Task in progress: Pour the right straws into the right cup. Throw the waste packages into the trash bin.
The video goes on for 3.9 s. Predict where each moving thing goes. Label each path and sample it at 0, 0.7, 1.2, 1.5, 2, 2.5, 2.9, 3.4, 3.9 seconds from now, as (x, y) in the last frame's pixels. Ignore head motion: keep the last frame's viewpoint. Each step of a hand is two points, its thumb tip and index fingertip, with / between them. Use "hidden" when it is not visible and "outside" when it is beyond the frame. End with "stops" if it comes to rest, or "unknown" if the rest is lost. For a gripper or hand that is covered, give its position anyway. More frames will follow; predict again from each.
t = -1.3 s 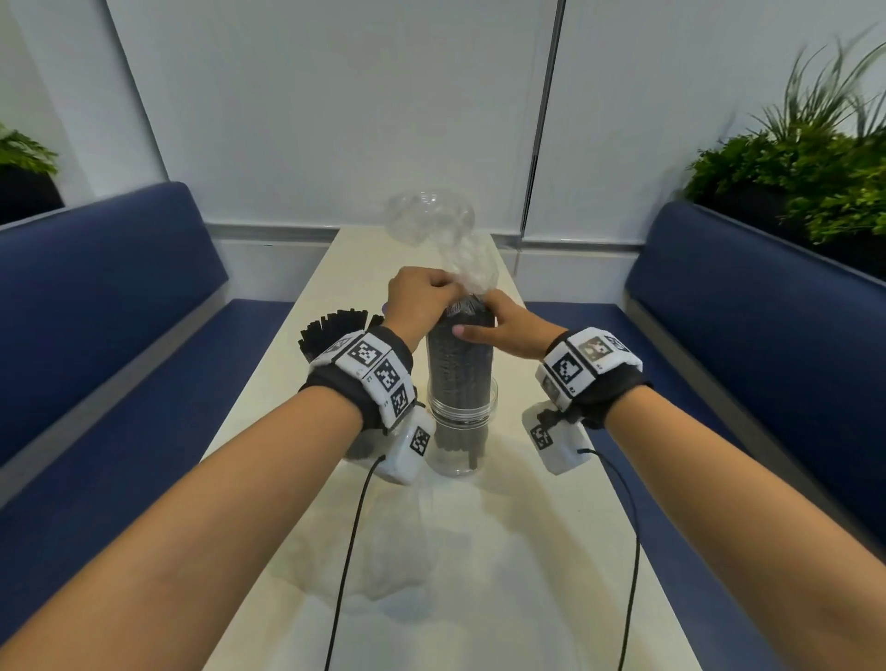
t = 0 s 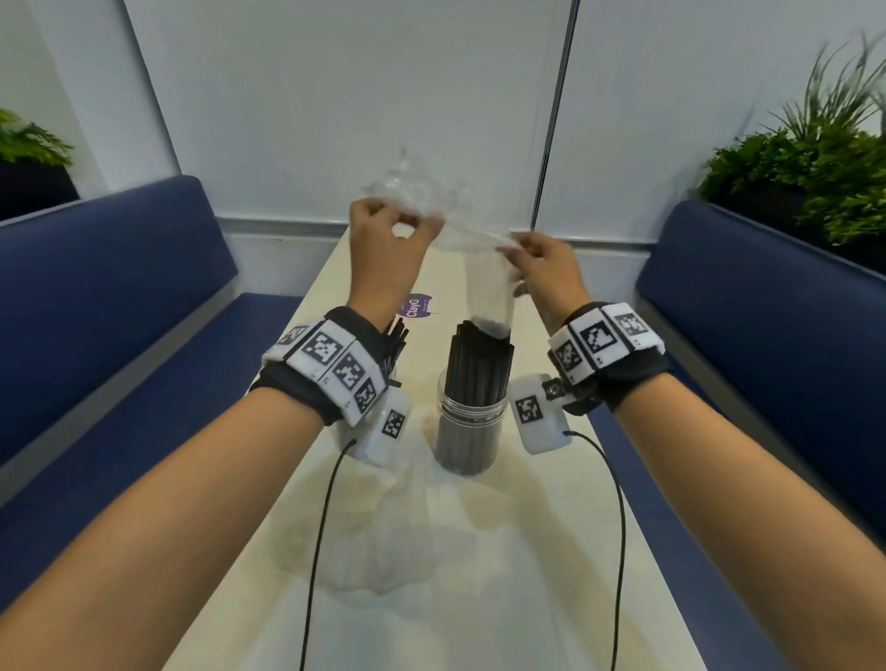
clear plastic straw wrapper: (455, 235) (363, 412) (411, 470) (411, 470) (411, 470) (411, 470) (411, 470) (411, 470) (376, 429)
empty clear plastic bag: (381, 538) (381, 538) (381, 538) (381, 538) (381, 538) (381, 538) (381, 538) (381, 538) (381, 441)
left hand: (443, 214)/(427, 223) (352, 397)/(374, 402) (350, 464)/(360, 436) (393, 426)/(399, 381) (485, 401)/(428, 328) (506, 364)/(468, 303) (474, 387)/(437, 295) (359, 496)/(327, 466) (371, 442)/(364, 423)
right hand: (504, 246)/(502, 247) (381, 418)/(379, 397) (381, 526)/(381, 489) (430, 452)/(460, 401) (460, 377)/(512, 312) (465, 338)/(492, 299) (526, 320)/(584, 286) (392, 570)/(376, 503) (380, 450)/(390, 392)

